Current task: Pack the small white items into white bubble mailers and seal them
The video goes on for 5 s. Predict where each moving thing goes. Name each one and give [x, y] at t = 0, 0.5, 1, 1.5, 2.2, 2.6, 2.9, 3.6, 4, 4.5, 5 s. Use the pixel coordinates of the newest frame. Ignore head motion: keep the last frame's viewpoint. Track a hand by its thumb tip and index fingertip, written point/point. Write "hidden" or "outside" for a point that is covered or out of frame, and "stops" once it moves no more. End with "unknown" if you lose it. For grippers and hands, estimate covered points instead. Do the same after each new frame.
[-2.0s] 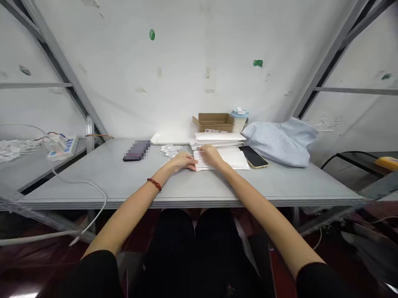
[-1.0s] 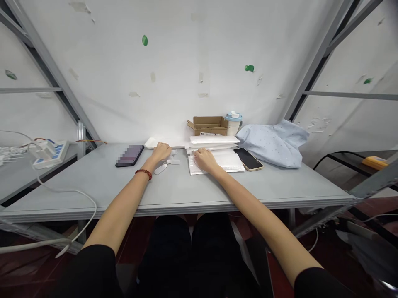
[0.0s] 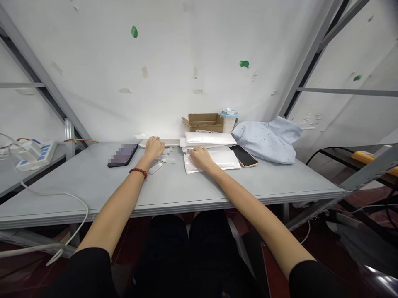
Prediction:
white bubble mailer: [161, 139] [152, 136] [179, 132] [197, 142] [192, 146] [201, 155] [201, 155] [199, 152] [205, 151] stops
small white item: hidden hidden hidden hidden hidden hidden hidden hidden [170, 156] [164, 142] [158, 139]
left hand: [161, 143]/[163, 142] [150, 144]/[149, 137] [176, 149]/[183, 135] [183, 150]/[188, 150] [168, 147]/[167, 145] [177, 155]/[177, 150] [179, 156]/[178, 152] [171, 148]/[166, 153] [173, 161]/[176, 158] [168, 145]/[166, 140] [159, 137]/[154, 137]
right hand: [192, 155]/[191, 155] [191, 155]/[190, 153] [192, 148]/[181, 140] [198, 147]/[194, 144] [193, 152]/[184, 145] [185, 165]/[180, 143] [184, 166]/[181, 143] [188, 157]/[186, 143] [194, 153]/[193, 138] stops

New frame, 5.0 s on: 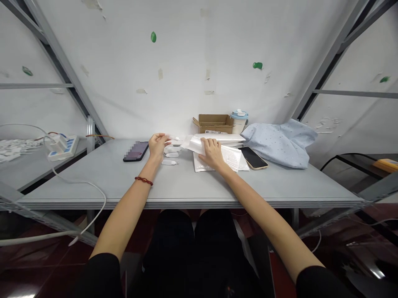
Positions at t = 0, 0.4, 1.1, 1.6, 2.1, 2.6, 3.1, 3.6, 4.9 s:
small white item: [168, 137] [175, 142] [183, 142] hidden hidden hidden hidden hidden hidden
small white item: [169, 162] [169, 162] [169, 162] [173, 162] [170, 140] [180, 149] hidden hidden hidden
left hand: [170, 135]/[164, 135] [177, 139]/[174, 140] [179, 141]/[183, 143] [174, 165]/[176, 161] [172, 138]/[170, 138] [183, 148]/[182, 147] [185, 149]/[187, 148] [182, 144]/[180, 149] [193, 150]/[192, 151]
right hand: [201, 153]/[201, 140] [199, 153]/[198, 140] [198, 153]/[198, 141] [201, 152]/[201, 140] [200, 153]/[200, 141] [197, 155]/[195, 143] [196, 157]/[194, 145] [198, 155]/[198, 140] [198, 146]/[195, 150]

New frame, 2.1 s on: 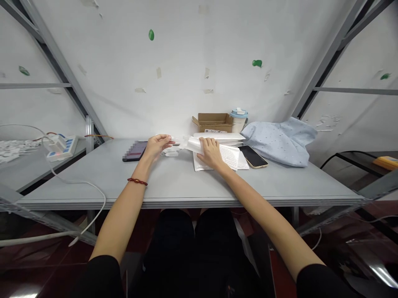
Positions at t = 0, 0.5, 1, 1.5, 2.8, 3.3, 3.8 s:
white bubble mailer: [212, 151] [211, 152] [210, 152] [210, 151] [216, 149] [223, 148] [219, 152]
small white item: [169, 139] [179, 148] hidden hidden hidden hidden hidden
left hand: [171, 137]/[169, 137] [182, 147]/[181, 147] [185, 149]/[186, 147] [181, 144]/[179, 149] [192, 149]/[191, 150] [198, 150]/[192, 154] [195, 156]/[195, 159]
right hand: [200, 152]/[199, 140] [196, 155]/[195, 142] [195, 156]/[194, 144] [198, 154]/[197, 139] [197, 145]/[195, 149] [199, 143]/[193, 138] [194, 152]/[197, 146]

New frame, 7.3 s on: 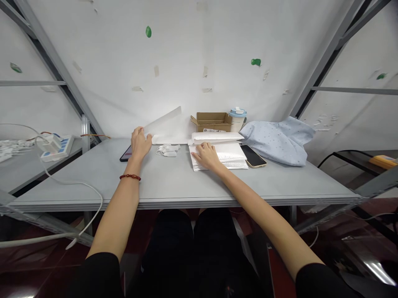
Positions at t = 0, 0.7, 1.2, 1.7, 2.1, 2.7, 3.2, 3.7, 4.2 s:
white bubble mailer: [162, 126] [209, 139] [212, 142] [203, 145] [208, 151] [209, 155] [207, 153] [211, 151] [211, 151]
left hand: [150, 134]/[147, 127] [191, 152]/[194, 139] [181, 140]/[182, 139] [182, 145]/[179, 146] [187, 151]/[185, 151] [189, 154]/[185, 154] [185, 151]/[181, 154] [165, 149]/[164, 150] [164, 157]/[165, 157]
right hand: [192, 153]/[197, 150] [204, 143]/[197, 135] [208, 145]/[200, 137] [199, 150]/[189, 142] [193, 160]/[187, 143] [189, 165]/[187, 143] [191, 160]/[189, 142] [196, 152]/[197, 140] [196, 153]/[196, 141]

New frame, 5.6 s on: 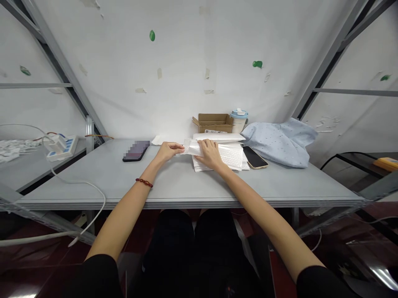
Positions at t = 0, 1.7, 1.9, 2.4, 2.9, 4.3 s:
small white item: hidden [170, 150] [167, 146] [169, 144] [180, 147] hidden
left hand: [186, 150]/[184, 149] [171, 150]/[170, 152] [168, 146]/[167, 148] [173, 142]/[170, 144] [182, 148]/[179, 149] [187, 147]/[185, 146]

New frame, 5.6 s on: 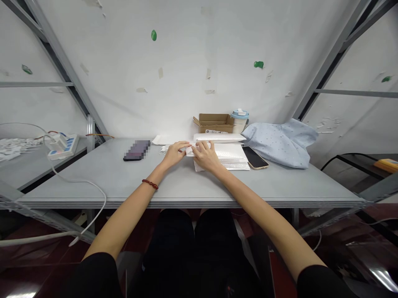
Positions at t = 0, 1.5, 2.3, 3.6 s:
white bubble mailer: [218, 151] [222, 142] [221, 150] [223, 149]
left hand: [188, 151]/[193, 147] [197, 150]/[191, 156] [198, 154]/[194, 157] [156, 148]/[156, 142]
right hand: [195, 154]/[191, 148] [197, 145]/[193, 137] [197, 147]/[200, 147] [200, 146]/[202, 148]

